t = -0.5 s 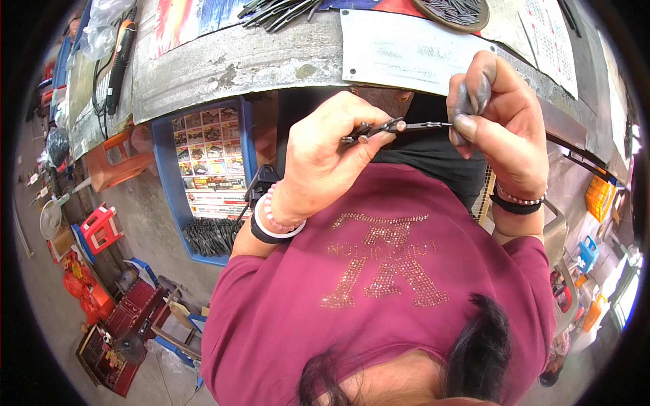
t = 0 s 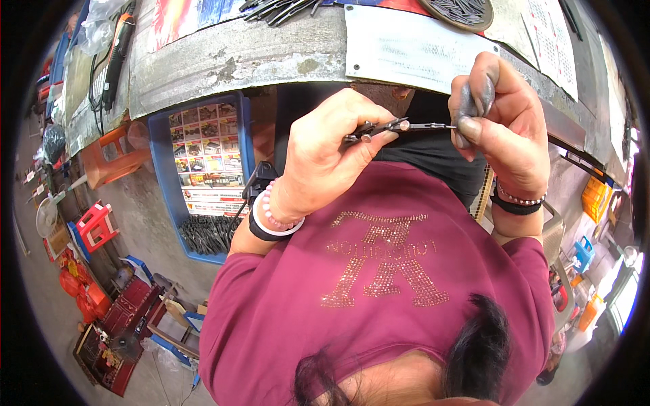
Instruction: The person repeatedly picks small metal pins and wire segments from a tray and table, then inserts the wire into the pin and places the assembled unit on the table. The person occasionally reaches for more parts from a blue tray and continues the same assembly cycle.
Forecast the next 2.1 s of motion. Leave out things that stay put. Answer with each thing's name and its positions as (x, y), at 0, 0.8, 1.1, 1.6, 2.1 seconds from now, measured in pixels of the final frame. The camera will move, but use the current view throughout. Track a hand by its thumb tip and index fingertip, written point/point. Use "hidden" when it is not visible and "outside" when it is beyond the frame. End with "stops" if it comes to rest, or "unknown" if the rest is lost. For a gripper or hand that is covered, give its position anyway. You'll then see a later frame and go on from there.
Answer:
bunch of black wire segments: (374, 130) (379, 163) (395, 162) (386, 148) (398, 135)
thin metal pin: (437, 126) (428, 160) (432, 155) (442, 132) (450, 127)
left hand: (386, 136)/(385, 124) (379, 169)/(388, 157) (389, 167)/(397, 154) (393, 151)/(396, 142) (402, 148)/(405, 139)
right hand: (465, 118)/(485, 99) (448, 158)/(460, 145) (452, 155)/(456, 143) (462, 122)/(465, 127) (464, 112)/(467, 123)

